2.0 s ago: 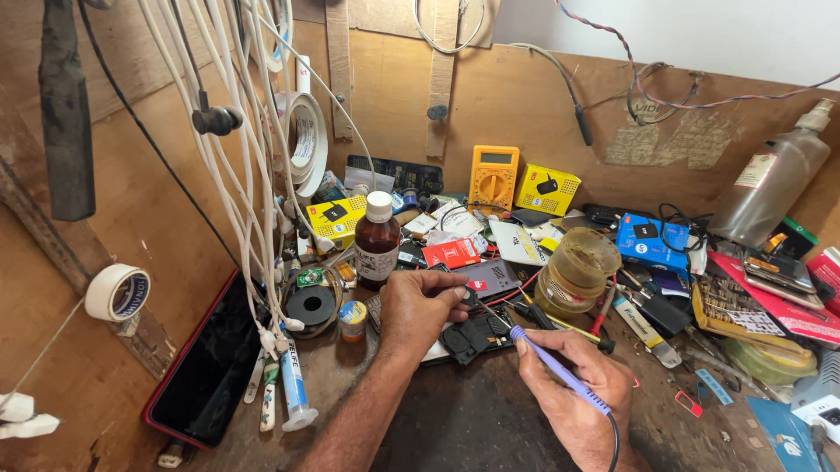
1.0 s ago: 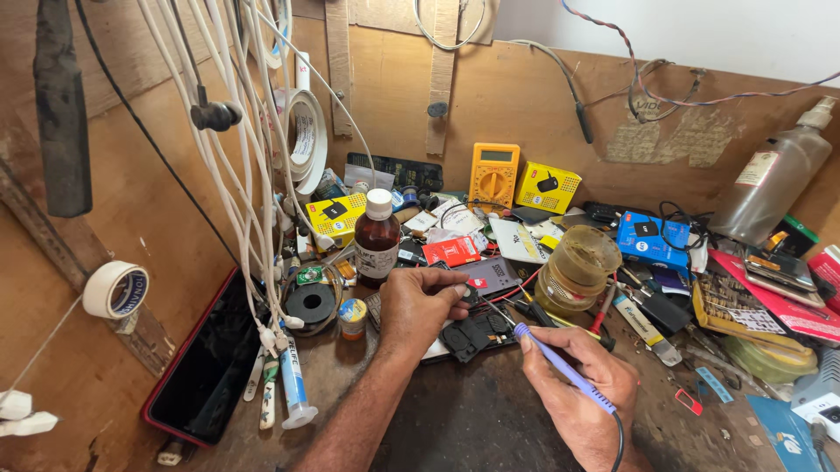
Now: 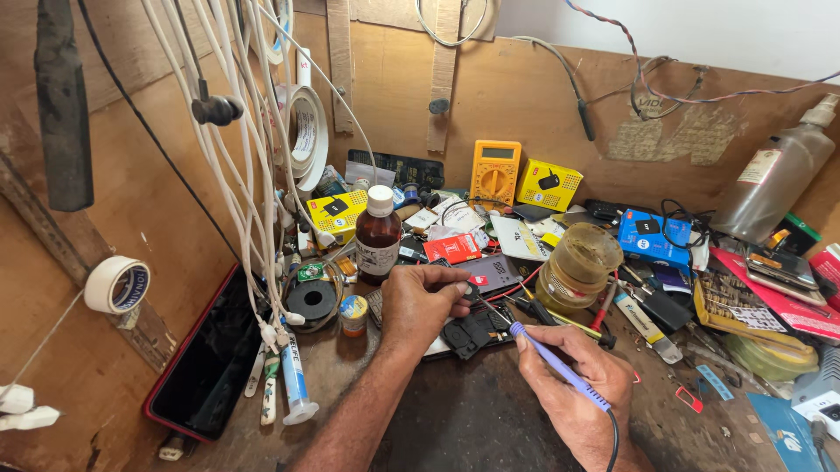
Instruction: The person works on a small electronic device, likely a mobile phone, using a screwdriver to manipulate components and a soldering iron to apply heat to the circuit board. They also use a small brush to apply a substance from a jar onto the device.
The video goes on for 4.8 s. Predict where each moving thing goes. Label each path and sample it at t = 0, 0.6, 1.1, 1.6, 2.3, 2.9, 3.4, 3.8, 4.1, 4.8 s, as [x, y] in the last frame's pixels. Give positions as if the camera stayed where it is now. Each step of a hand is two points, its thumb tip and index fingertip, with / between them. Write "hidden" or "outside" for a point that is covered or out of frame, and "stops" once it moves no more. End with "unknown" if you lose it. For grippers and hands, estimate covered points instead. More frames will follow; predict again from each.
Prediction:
purple soldering iron: [553, 361] [552, 361] [553, 361] [554, 360] [553, 360] [553, 360] [553, 359] [567, 358] [575, 350] [587, 350]
right hand: [522, 348]/[525, 332] [522, 347]/[528, 331] [521, 346]/[527, 330] [523, 344]/[529, 332] [523, 346]/[529, 332] [523, 348]/[526, 331] [523, 345]/[527, 330] [536, 338]/[543, 320] [548, 331]/[553, 307] [565, 330]/[556, 295]

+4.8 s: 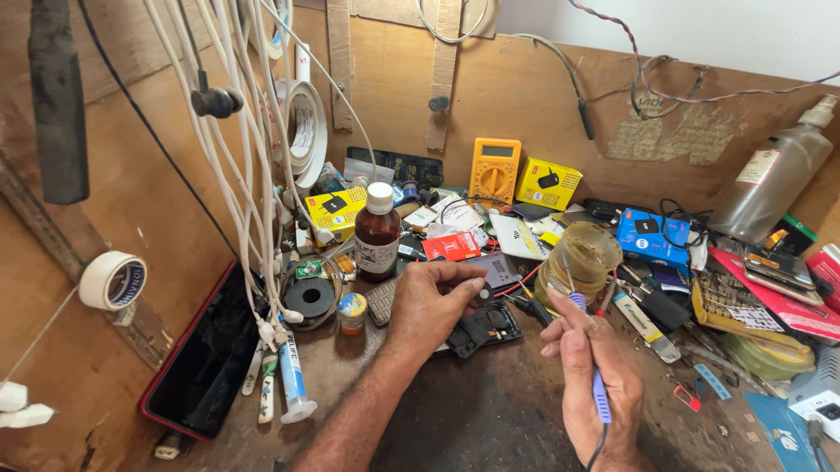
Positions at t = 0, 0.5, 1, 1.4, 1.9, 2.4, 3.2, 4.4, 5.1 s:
purple soldering iron: [591, 351] [569, 361] [556, 362] [555, 362] [556, 362] [557, 363] [556, 363] [557, 363] [589, 351]
small round phone speaker: [484, 294] [475, 286] [477, 285] [476, 286] [477, 286] [477, 287] [477, 286] [478, 287] [498, 306]
left hand: [480, 283]/[482, 272] [466, 278]/[472, 265] [467, 278]/[474, 266] [467, 279]/[475, 266] [467, 279]/[474, 266] [468, 280]/[474, 267] [467, 279]/[475, 266] [466, 281]/[474, 266] [492, 297]/[500, 267]
right hand: [568, 331]/[559, 295] [535, 338]/[542, 316] [523, 342]/[531, 324] [522, 345]/[528, 325] [523, 344]/[531, 324] [523, 344]/[531, 324] [524, 345]/[529, 326] [525, 346]/[530, 326] [556, 320]/[552, 292]

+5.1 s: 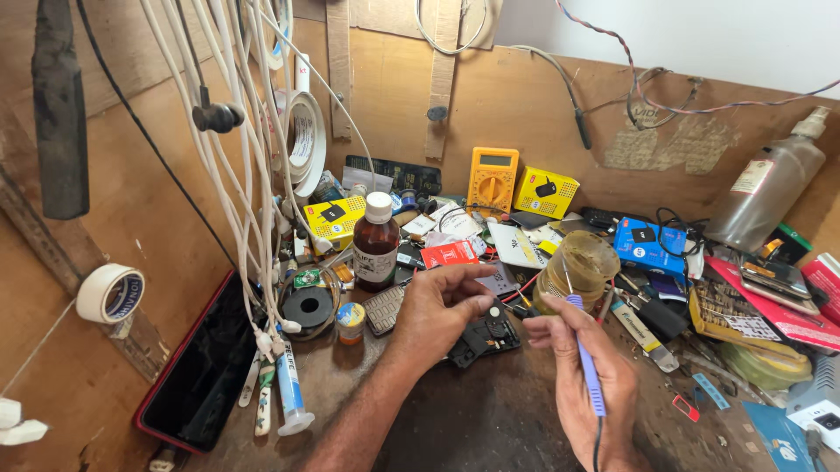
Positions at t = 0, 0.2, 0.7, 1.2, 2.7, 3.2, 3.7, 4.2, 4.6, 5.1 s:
purple soldering iron: [585, 357] [574, 350] [562, 340] [569, 339] [631, 356] [605, 360] stops
small round phone speaker: [495, 312] [500, 319] [509, 319] [518, 321] [526, 363] [523, 359] stops
black phone housing: [483, 338] [483, 338] [489, 339] [498, 333] [511, 334] [511, 335] [490, 337] stops
left hand: [489, 303]/[496, 273] [495, 309]/[501, 274] [494, 315]/[497, 271] [495, 337]/[505, 290] [514, 353]/[525, 296] [509, 346]/[523, 298] [477, 295]/[474, 291] [486, 286]/[494, 278] [494, 315]/[488, 308] [501, 319]/[496, 312]
right hand: [552, 325]/[548, 297] [531, 330]/[538, 304] [516, 324]/[523, 300] [524, 326]/[535, 301] [592, 324]/[614, 302] [569, 336]/[584, 312] stops

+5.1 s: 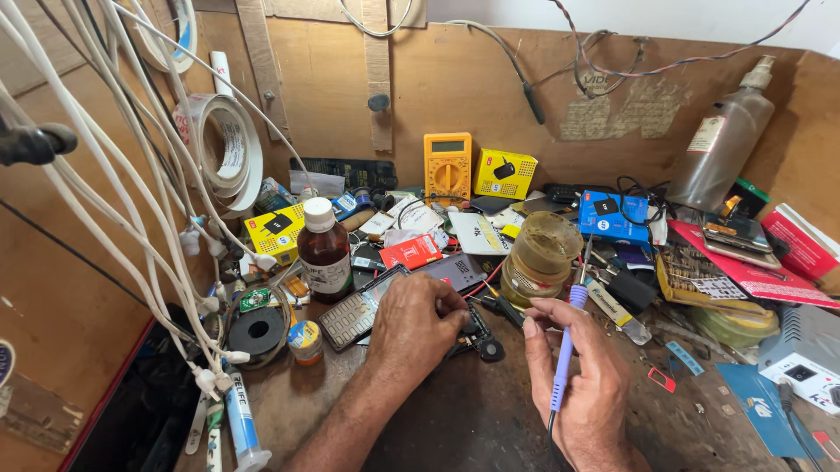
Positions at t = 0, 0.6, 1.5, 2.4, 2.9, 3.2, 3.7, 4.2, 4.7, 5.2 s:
purple soldering iron: [566, 346] [566, 348] [521, 362] [505, 334] [531, 345] [509, 335] [522, 341] [610, 346] outside outside
small round phone speaker: [490, 350] [490, 350] [485, 349] [465, 306] [465, 312] [471, 318] stops
left hand: [465, 317]/[459, 310] [457, 298]/[463, 291] [443, 297]/[442, 267] [445, 298]/[443, 261] [458, 318]/[456, 261] [462, 322]/[457, 257] [466, 320]/[455, 255] [459, 319]/[450, 254] [460, 316]/[450, 260] [454, 316]/[435, 258]
right hand: [530, 327]/[542, 303] [531, 330]/[540, 307] [484, 368]/[487, 335] [483, 327]/[473, 292] [499, 325]/[502, 304] [479, 321]/[482, 307] [489, 330]/[493, 316] [580, 298]/[566, 268] outside outside

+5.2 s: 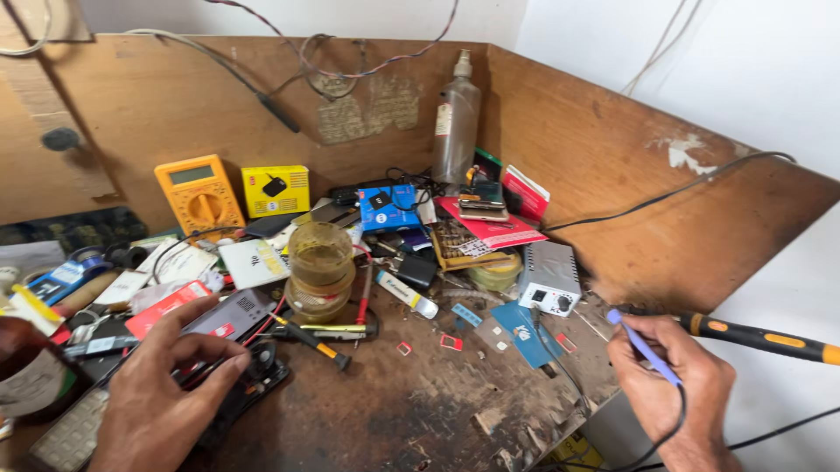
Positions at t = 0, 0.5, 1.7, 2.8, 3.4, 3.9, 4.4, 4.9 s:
purple soldering iron: [643, 347] [609, 326] [581, 328] stops
flat metal pry tool with white, blue and yellow label: [407, 295] [407, 295] [407, 295] [350, 346] [445, 276] [305, 369] [283, 365] [279, 366]
left hand: [245, 358]/[208, 301] [242, 361]/[208, 303] [248, 356]/[223, 297] [235, 360]/[212, 302] [239, 356]/[217, 300] [239, 356]/[208, 301] [236, 364]/[210, 297] [228, 355]/[190, 298]
right hand: [621, 331]/[633, 316] [597, 322]/[597, 304] [463, 306]/[466, 299] [376, 353]/[380, 355] [454, 290]/[452, 290] [314, 369]/[323, 372] [285, 384]/[310, 352] [290, 391]/[307, 360]

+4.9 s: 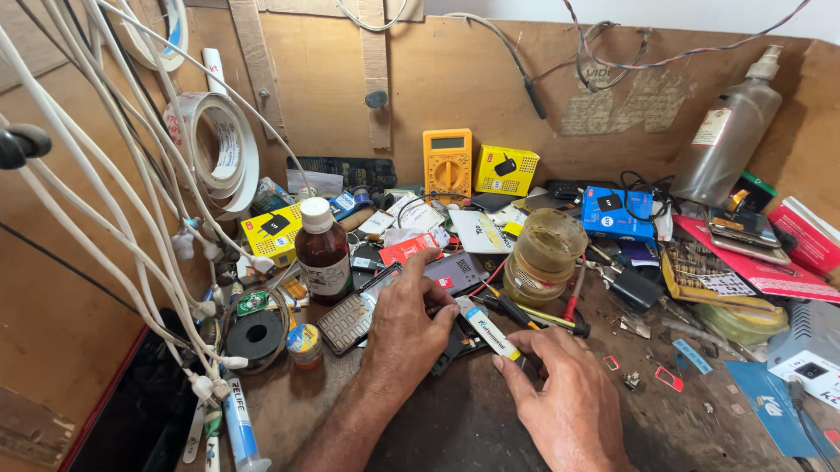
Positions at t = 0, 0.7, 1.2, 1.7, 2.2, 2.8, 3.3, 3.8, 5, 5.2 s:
right hand: [496, 361]/[514, 339] [494, 362]/[514, 337] [519, 352]/[532, 336] [536, 348]/[544, 338] [549, 327]/[569, 293] [672, 296]/[695, 271] outside outside [829, 388]/outside [839, 390]/outside

